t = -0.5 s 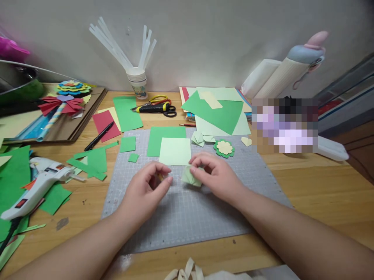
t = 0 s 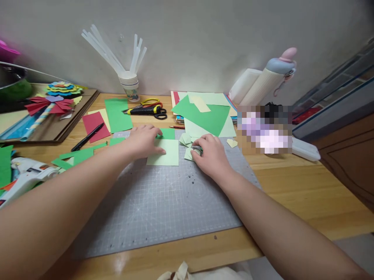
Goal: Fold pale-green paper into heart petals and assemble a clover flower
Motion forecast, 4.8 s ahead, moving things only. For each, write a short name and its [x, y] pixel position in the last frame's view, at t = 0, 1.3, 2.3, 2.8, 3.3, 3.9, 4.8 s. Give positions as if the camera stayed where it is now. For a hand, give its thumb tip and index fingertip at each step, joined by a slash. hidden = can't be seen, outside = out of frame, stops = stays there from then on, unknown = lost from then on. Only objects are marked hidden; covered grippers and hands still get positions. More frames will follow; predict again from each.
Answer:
pale-green paper square: [164, 152] [163, 172] [156, 175] [155, 177] [152, 175] [155, 178] [157, 179]
left hand: [165, 150]/[161, 136] [153, 182]/[157, 186] [149, 175]/[145, 178] [153, 175]/[148, 182] [151, 176]/[141, 185] [153, 175]/[150, 183] [155, 176]/[150, 187]
right hand: [194, 150]/[193, 147] [171, 166]/[163, 165] [161, 182]/[169, 182] [161, 181]/[166, 184] [162, 177]/[162, 178] [164, 175]/[172, 184] [164, 176]/[168, 185]

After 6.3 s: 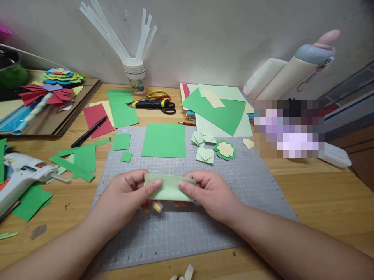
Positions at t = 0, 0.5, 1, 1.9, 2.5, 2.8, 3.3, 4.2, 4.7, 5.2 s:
pale-green paper square: [170, 187] [169, 186] [168, 187] [173, 198] [174, 208] [174, 210] [170, 197] [178, 180] [168, 192] [178, 196]
left hand: [165, 186]/[158, 196] [161, 179]/[159, 186] [159, 174]/[156, 189] [172, 195]/[163, 204] [163, 189]/[153, 196] [154, 176]/[149, 200] [164, 180]/[151, 204] [169, 187]/[154, 210] [167, 182]/[150, 203] [169, 188]/[167, 161]
right hand: [177, 183]/[179, 195] [177, 183]/[179, 192] [177, 186]/[180, 198] [178, 196]/[189, 209] [179, 201]/[192, 210] [178, 201]/[191, 209] [176, 192]/[187, 205] [185, 177]/[192, 193] [174, 193]/[181, 203] [171, 200]/[184, 202]

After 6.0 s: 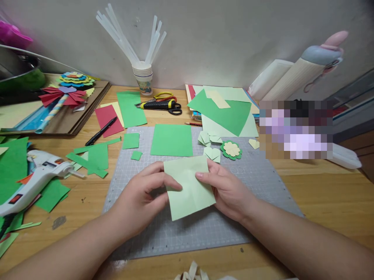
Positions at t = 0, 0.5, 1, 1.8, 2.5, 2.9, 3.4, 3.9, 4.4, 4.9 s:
pale-green paper square: [189, 187] [188, 186] [184, 185] [182, 185] [181, 185] [180, 185] [181, 184] [181, 184] [181, 183] [181, 186]
left hand: [172, 188]/[184, 189] [178, 201]/[189, 199] [172, 182]/[163, 190] [177, 181]/[168, 189] [178, 180]/[167, 193] [176, 179]/[165, 194] [177, 177]/[168, 192] [171, 173]/[169, 191] [172, 172]/[170, 191] [178, 182]/[171, 191]
right hand: [195, 172]/[187, 157] [193, 179]/[186, 174] [189, 187]/[176, 187] [184, 186]/[179, 184] [186, 183]/[179, 185] [185, 183]/[179, 187] [188, 182]/[183, 187] [187, 182]/[181, 186] [187, 181]/[182, 187] [186, 185]/[184, 193]

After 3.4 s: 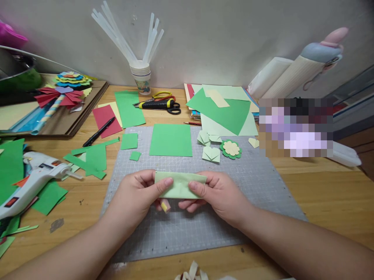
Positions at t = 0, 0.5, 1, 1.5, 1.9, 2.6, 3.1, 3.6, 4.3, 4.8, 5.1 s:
pale-green paper square: [180, 185] [180, 185] [180, 184] [180, 187] [179, 226] [181, 204] [181, 210] [182, 197] [188, 180] [185, 192] [191, 196]
left hand: [176, 178]/[168, 193] [170, 174]/[168, 192] [171, 172]/[169, 192] [178, 183]/[170, 192] [180, 214]/[171, 220] [176, 189]/[164, 210] [169, 181]/[163, 196] [176, 183]/[164, 203] [178, 187]/[165, 206] [176, 185]/[171, 194] [175, 191]/[180, 166]
right hand: [187, 183]/[182, 187] [186, 183]/[181, 186] [186, 182]/[181, 187] [185, 186]/[183, 194] [186, 223]/[197, 227] [184, 205]/[196, 209] [184, 211]/[200, 210] [188, 193]/[199, 201] [194, 179]/[203, 191] [185, 192]/[185, 196] [184, 196]/[185, 196]

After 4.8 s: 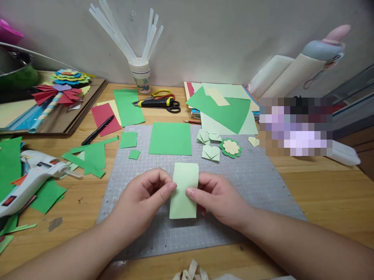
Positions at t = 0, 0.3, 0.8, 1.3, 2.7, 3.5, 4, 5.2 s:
pale-green paper square: [184, 191] [190, 195] [190, 204] [184, 184] [174, 177] stops
left hand: [176, 183]/[170, 193] [174, 189]/[180, 165] [171, 193]/[182, 165] [160, 195]/[179, 193] [169, 186]/[160, 196] [167, 185]/[159, 190] [167, 189]/[181, 190] [166, 204]/[158, 215]
right hand: [184, 190]/[185, 195] [183, 195]/[184, 194] [182, 210]/[193, 208] [193, 170]/[190, 173] [190, 181]/[196, 190] [190, 181]/[197, 185] [194, 180]/[196, 183] [199, 197]/[201, 205]

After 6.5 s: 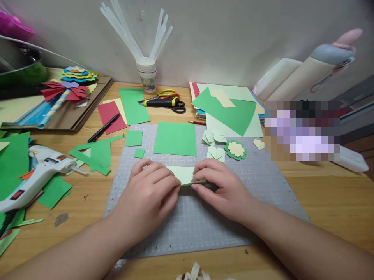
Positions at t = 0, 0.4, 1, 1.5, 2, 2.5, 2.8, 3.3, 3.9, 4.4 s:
pale-green paper square: [182, 175] [182, 169] [181, 177] [185, 183] [184, 180] [181, 178] stops
left hand: [177, 184]/[179, 190] [182, 183]/[180, 180] [173, 168]/[169, 162] [176, 195]/[187, 190] [176, 207]/[185, 205] [172, 211]/[190, 201] [172, 211]/[190, 202] [169, 211]/[186, 204] stops

